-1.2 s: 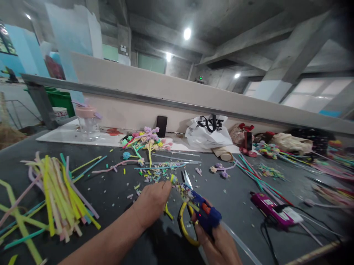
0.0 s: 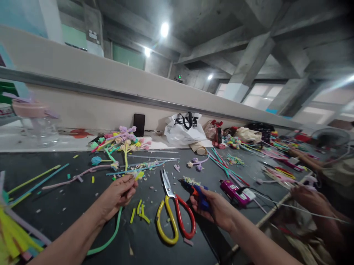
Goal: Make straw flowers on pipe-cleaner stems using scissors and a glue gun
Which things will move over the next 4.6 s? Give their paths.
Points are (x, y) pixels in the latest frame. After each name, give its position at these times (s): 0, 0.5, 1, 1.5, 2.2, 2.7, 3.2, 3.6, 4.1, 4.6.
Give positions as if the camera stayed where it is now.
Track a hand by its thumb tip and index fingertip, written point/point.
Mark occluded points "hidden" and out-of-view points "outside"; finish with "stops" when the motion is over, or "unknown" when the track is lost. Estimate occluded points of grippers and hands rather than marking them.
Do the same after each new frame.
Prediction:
green pipe-cleaner stem with straw flower: (120, 213) (118, 214) (122, 205) (127, 203) (119, 212) (118, 215) (116, 216) (114, 217) stops
short yellow straw piece: hidden hidden (135, 195) (137, 184) (139, 182) (139, 183) (141, 184) (141, 185) (142, 185) (143, 181)
left hand: (136, 179)/(136, 187) (134, 178)/(135, 184) (134, 174)/(135, 179) (137, 175)/(138, 178) (139, 178)/(138, 187) (139, 179)/(136, 190) (140, 182)/(138, 191) (140, 185)/(137, 195) (140, 183)/(137, 194) (140, 182)/(140, 192)
right hand: (198, 189)/(193, 195) (172, 199)/(169, 199) (145, 192)/(140, 194) (146, 185)/(142, 187) (146, 183)/(141, 190) (143, 182)/(144, 183) (146, 181)/(145, 182) (146, 181)/(144, 185) (146, 181)/(144, 185) (149, 177)/(147, 177)

